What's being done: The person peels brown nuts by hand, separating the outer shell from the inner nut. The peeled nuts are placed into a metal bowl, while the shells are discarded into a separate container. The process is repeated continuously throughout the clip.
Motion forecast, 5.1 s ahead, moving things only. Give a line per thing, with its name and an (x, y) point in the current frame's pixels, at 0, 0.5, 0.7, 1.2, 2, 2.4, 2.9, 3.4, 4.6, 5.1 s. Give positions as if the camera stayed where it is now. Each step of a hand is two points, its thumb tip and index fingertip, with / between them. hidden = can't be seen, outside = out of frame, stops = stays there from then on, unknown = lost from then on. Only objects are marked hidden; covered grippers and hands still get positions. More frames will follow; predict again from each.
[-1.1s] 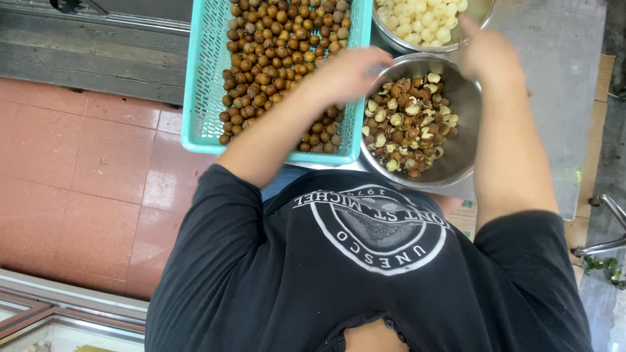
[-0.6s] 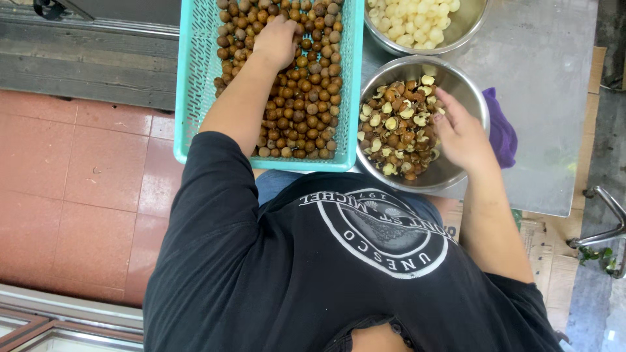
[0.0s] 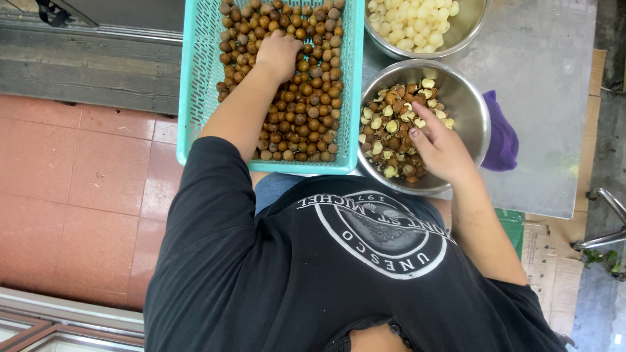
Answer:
round brown longan fruit: hidden (334, 35) (376, 47) (410, 64) (405, 80) (406, 84) (400, 120) (403, 81) (401, 73) (409, 77)
thin wooden peeling stick: (412, 107) (409, 132) (406, 119) (446, 123) (530, 131) (485, 138) (454, 116) (427, 97) hidden (437, 102)
left hand: (286, 61)/(295, 43) (332, 39)/(338, 23) (367, 54)/(379, 34) (404, 69)/(415, 42) (400, 82)/(413, 75) (403, 83)/(412, 81) (406, 103)/(407, 120) (402, 86)/(414, 66) (393, 69)/(410, 64) (403, 80)/(417, 60)
right hand: (413, 133)/(416, 104) (409, 143)/(402, 126) (410, 130)/(402, 110) (442, 106)/(446, 70) (431, 106)/(416, 74) (423, 96)/(416, 74) (435, 80)/(432, 67) (432, 104)/(428, 90) (435, 91)/(436, 75) (430, 104)/(439, 93)

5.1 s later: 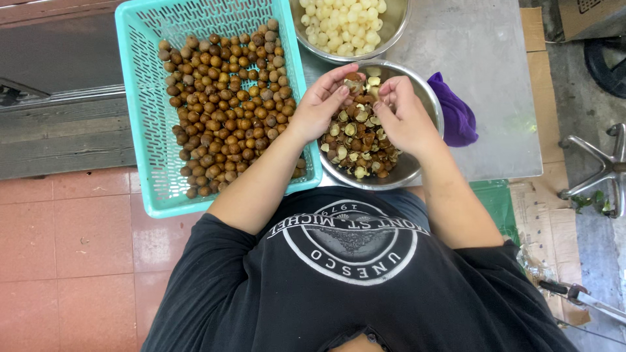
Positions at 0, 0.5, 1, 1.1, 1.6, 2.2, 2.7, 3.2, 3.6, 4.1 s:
round brown longan fruit: (352, 83) (352, 84) (356, 99) (354, 101) (358, 96) (360, 106) (357, 108) (362, 102) (364, 102) (372, 97)
thin wooden peeling stick: (383, 101) (368, 90) (448, 140) (445, 134) (370, 98) (445, 139) (407, 118) (373, 100) (369, 96) (378, 86)
left hand: (347, 88)/(356, 67) (351, 93)/(354, 69) (350, 94)/(357, 89) (348, 86)/(353, 105) (352, 91)/(360, 86) (353, 92)/(350, 118) (352, 84)/(346, 120) (359, 109)/(367, 79) (358, 108)/(366, 84) (360, 105)/(371, 88)
right hand: (377, 105)/(383, 93) (372, 101)/(374, 92) (368, 108)/(371, 102) (366, 110)/(370, 105) (372, 101)/(375, 96) (366, 115)/(370, 111) (372, 109)/(371, 118) (370, 105)/(368, 96) (370, 106)/(368, 95) (379, 92)/(380, 86)

